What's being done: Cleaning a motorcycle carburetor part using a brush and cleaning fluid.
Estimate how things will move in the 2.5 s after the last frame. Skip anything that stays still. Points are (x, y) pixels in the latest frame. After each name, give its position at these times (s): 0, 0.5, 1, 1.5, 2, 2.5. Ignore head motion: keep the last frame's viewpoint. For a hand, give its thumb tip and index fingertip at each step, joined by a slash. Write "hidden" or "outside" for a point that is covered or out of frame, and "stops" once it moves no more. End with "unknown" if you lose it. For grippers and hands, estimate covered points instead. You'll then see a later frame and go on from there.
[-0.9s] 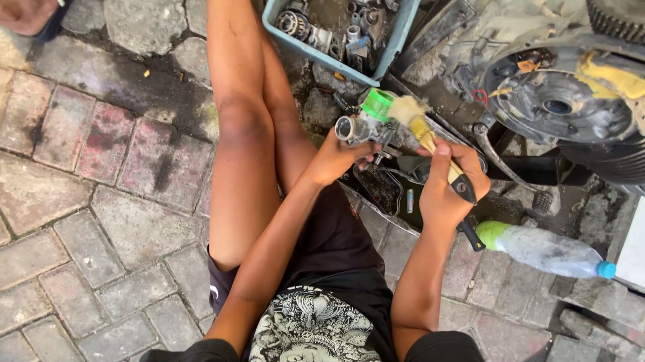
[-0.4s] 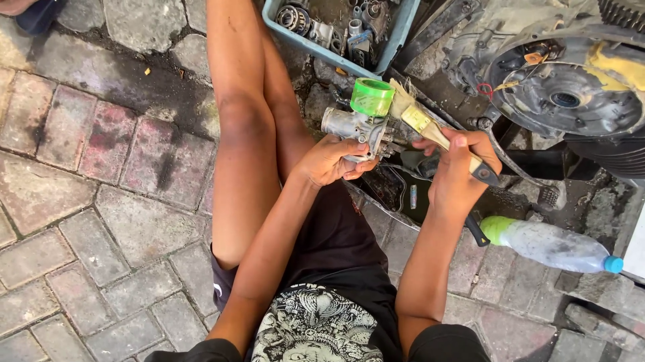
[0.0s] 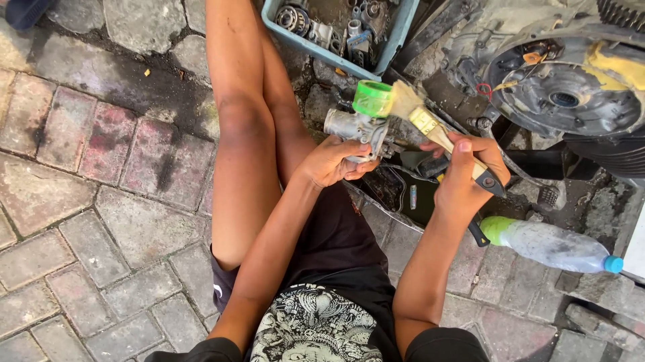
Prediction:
metal carburetor with green cap: (363, 123) (363, 118) (361, 117) (361, 117) (353, 111) (351, 115)
wooden paintbrush with black tip: (441, 139) (421, 147) (404, 162) (400, 171) (393, 169) (430, 164)
left hand: (366, 152)/(369, 154) (371, 146)/(379, 131) (374, 145)/(368, 109) (369, 146)/(360, 103) (370, 145)/(361, 106) (361, 146)/(335, 117)
right hand: (465, 143)/(450, 141) (435, 154)/(426, 150) (413, 160)/(403, 155) (408, 162)/(394, 162) (398, 160)/(386, 159) (451, 129)/(437, 111)

